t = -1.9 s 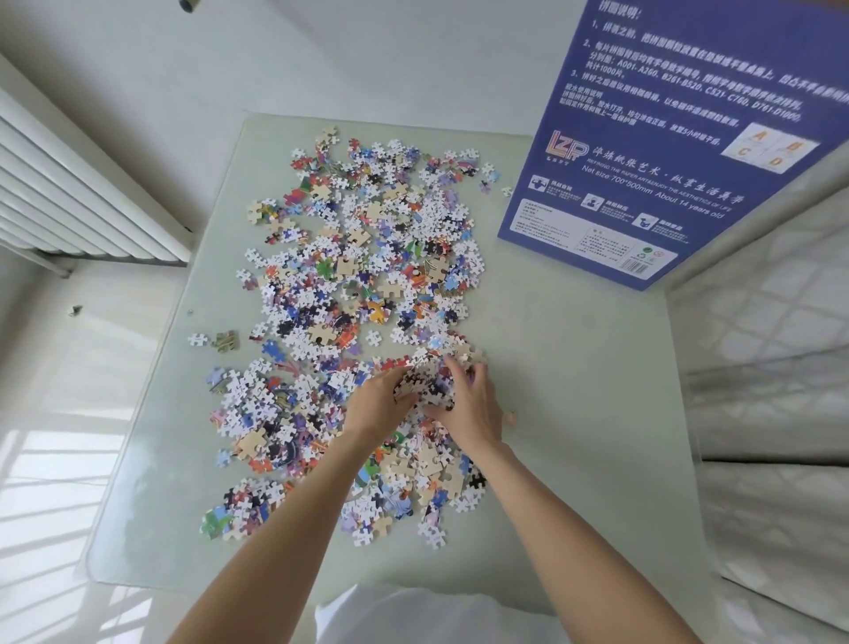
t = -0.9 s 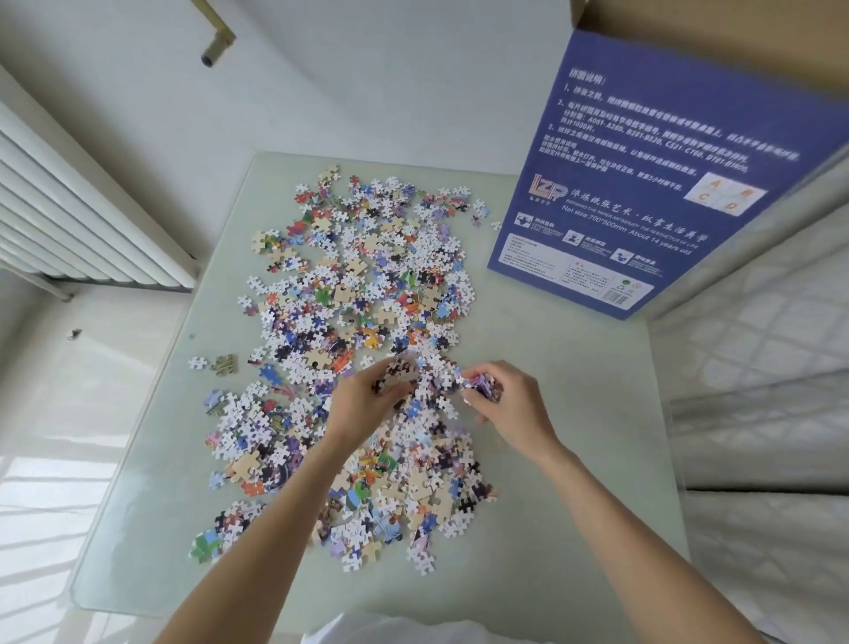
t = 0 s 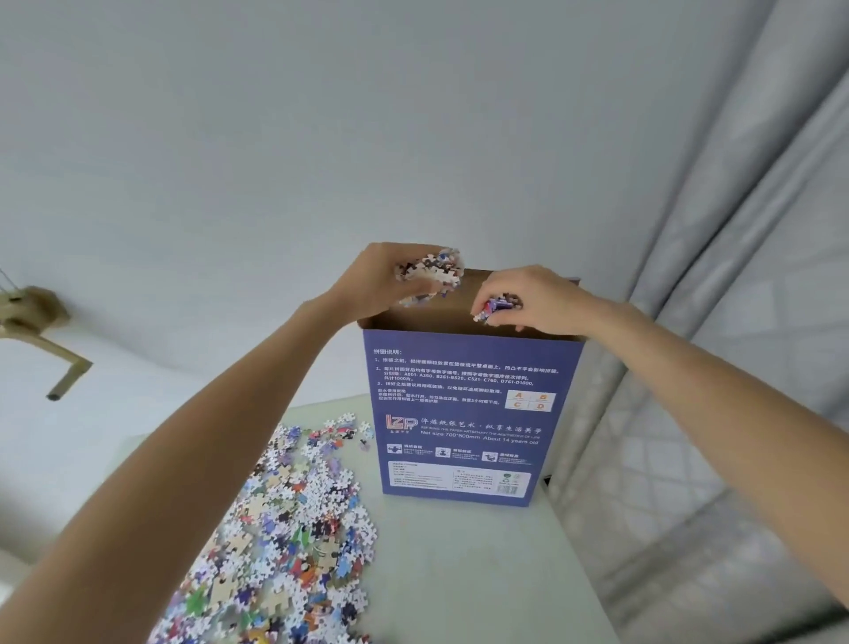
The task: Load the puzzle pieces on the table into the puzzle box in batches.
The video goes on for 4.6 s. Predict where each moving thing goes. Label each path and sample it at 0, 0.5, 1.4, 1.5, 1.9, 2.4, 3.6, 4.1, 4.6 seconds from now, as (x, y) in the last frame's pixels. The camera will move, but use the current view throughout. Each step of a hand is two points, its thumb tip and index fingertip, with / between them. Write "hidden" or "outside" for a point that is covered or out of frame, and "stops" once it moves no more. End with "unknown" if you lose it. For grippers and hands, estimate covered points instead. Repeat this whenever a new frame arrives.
handful of puzzle pieces: (431, 272) (437, 306) hidden hidden hidden hidden hidden hidden hidden
handful of puzzle pieces: (499, 307) (477, 319) hidden hidden hidden hidden hidden hidden hidden
handful of puzzle pieces: hidden hidden hidden hidden hidden outside outside outside (358, 634)
left hand: (435, 287)/(448, 255) (442, 313)/(453, 286) (329, 507)/(324, 482) (313, 570)/(295, 534) (298, 621)/(254, 569) outside/(304, 607) outside/(312, 633) outside/(308, 643) outside/(275, 631)
right hand: (489, 318)/(474, 315) (482, 331)/(465, 319) (392, 528)/(380, 511) (374, 578)/(363, 541) (309, 576)/(328, 519) outside/(343, 603) outside/(317, 619) outside/(337, 625) outside/(358, 605)

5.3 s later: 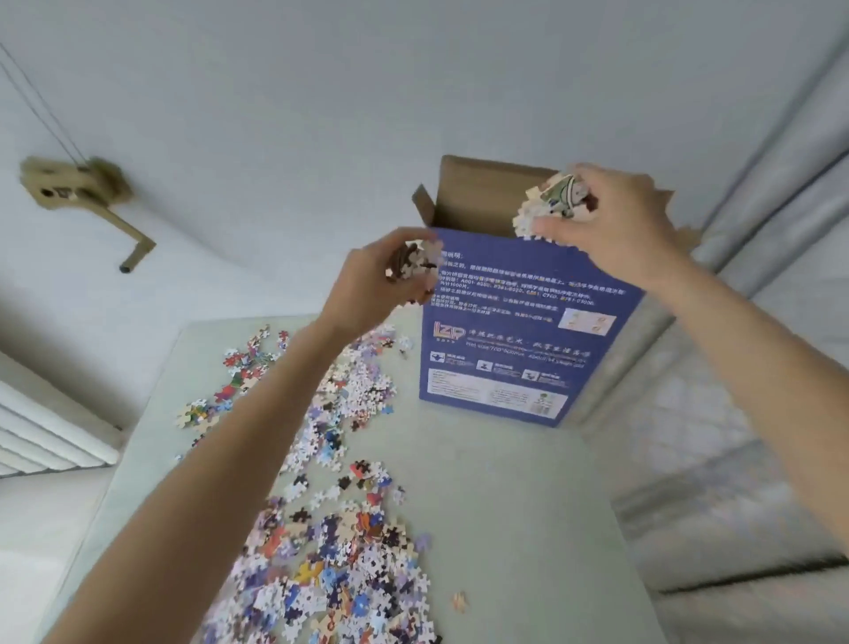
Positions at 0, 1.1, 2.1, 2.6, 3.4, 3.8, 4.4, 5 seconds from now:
pile of puzzle pieces: (318, 524) (318, 524) (318, 524) (300, 515) (298, 487) (301, 482) (296, 488) (294, 487)
left hand: (432, 276)/(433, 240) (512, 216)/(514, 215) (296, 623)/(284, 575) outside outside outside outside outside
right hand: (525, 227)/(538, 203) (564, 216)/(563, 217) (429, 598)/(438, 552) outside outside/(394, 628) outside outside outside

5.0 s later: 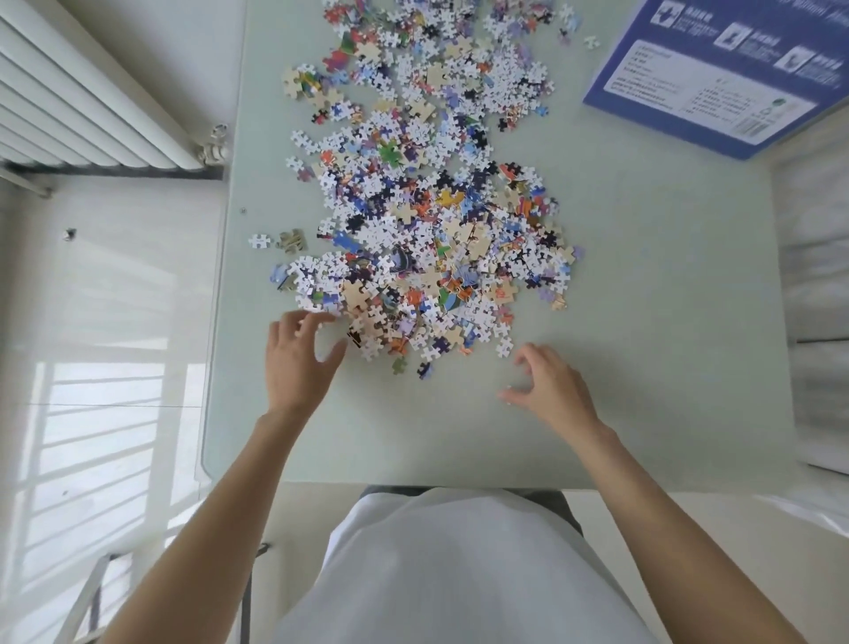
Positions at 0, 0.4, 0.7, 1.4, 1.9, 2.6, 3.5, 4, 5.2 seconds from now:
handful of puzzle pieces: hidden hidden hidden (400, 304) (397, 298) (388, 299) outside outside hidden
handful of puzzle pieces: hidden hidden hidden (432, 287) (426, 287) (443, 276) outside outside hidden
left hand: (341, 342)/(330, 322) (345, 354)/(339, 340) (383, 312)/(372, 286) (414, 322)/(394, 284) (406, 309)/(394, 279) (394, 305)/(382, 291) outside outside outside
right hand: (501, 391)/(519, 366) (458, 340)/(456, 327) (433, 320)/(447, 242) (429, 313)/(429, 240) (428, 314)/(406, 241) (436, 284)/(434, 267) outside outside outside

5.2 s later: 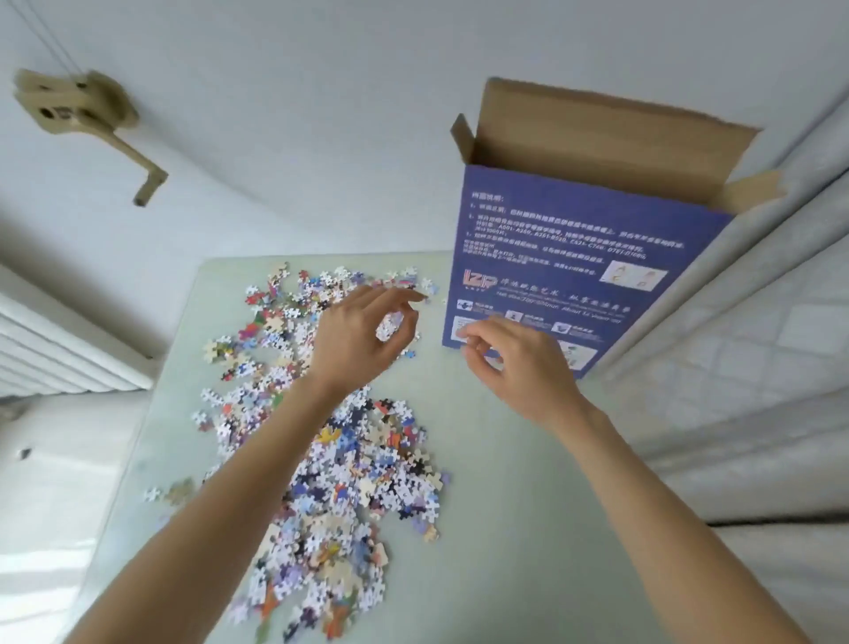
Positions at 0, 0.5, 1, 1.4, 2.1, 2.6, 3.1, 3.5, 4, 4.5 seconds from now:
handful of puzzle pieces: hidden hidden hidden hidden (330, 515) (309, 510) (296, 473) (385, 302) (539, 145) hidden
handful of puzzle pieces: hidden hidden hidden (351, 464) (356, 470) (370, 458) (390, 441) (615, 143) (617, 168) hidden
left hand: (414, 310)/(422, 297) (340, 556)/(309, 481) (359, 571)/(329, 483) (359, 587)/(335, 491) (337, 532)/(332, 498) (319, 519)/(318, 500) (311, 481)/(309, 459) (404, 315)/(403, 293) (545, 162)/(538, 152) (551, 149)/(543, 153)
right hand: (468, 343)/(462, 336) (387, 512)/(419, 453) (345, 481)/(367, 400) (341, 494)/(348, 438) (350, 487)/(354, 456) (360, 462)/(359, 454) (371, 452)/(373, 441) (572, 153)/(580, 129) (600, 183)/(592, 173) (601, 167)/(595, 160)

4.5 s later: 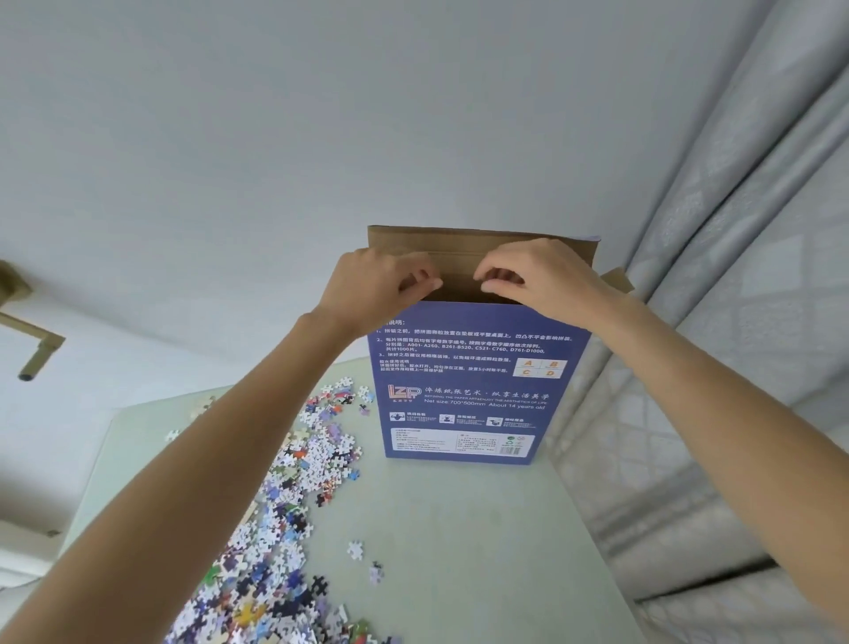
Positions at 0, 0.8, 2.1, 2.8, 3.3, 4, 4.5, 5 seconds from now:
handful of puzzle pieces: hidden hidden outside (247, 631) outside (333, 388) (434, 273) (439, 284)
handful of puzzle pieces: hidden hidden (282, 641) (301, 613) (310, 610) (487, 272) (500, 279) hidden
left hand: (435, 276)/(431, 278) outside/(220, 615) outside/(261, 617) (247, 642)/(241, 633) outside (334, 404)/(324, 394) (431, 285)/(405, 290) (416, 275)/(440, 275)
right hand: (484, 282)/(478, 277) outside/(356, 580) outside/(274, 607) (296, 625)/(292, 590) (305, 625)/(296, 589) (468, 289)/(461, 242) (491, 294)/(475, 271) (491, 289)/(479, 281)

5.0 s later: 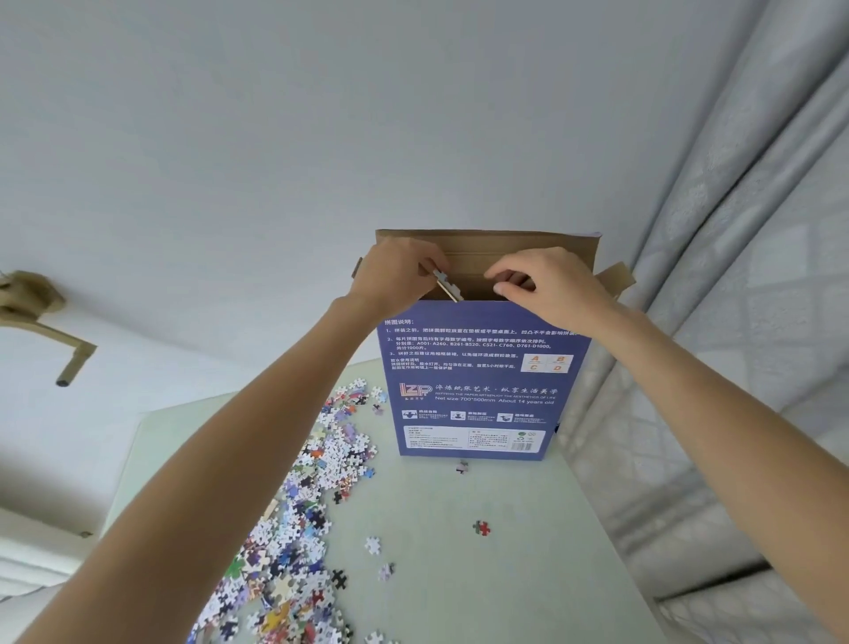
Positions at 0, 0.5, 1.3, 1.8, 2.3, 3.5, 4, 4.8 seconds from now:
pile of puzzle pieces: (292, 538) (292, 538) (292, 538) (292, 538) (292, 538) (280, 638) outside outside
left hand: (423, 275)/(447, 275) (371, 360)/(381, 355) (292, 618)/(276, 581) (281, 570)/(279, 541) (292, 505)/(285, 474) (281, 517)/(296, 497) (192, 510)/(183, 486) (287, 530)/(300, 500)
right hand: (496, 287)/(484, 279) (453, 405)/(439, 402) (385, 532)/(396, 503) (408, 534)/(422, 513) (337, 473)/(341, 444) (300, 519)/(303, 494) (288, 445)/(291, 420) (334, 500)/(331, 479)

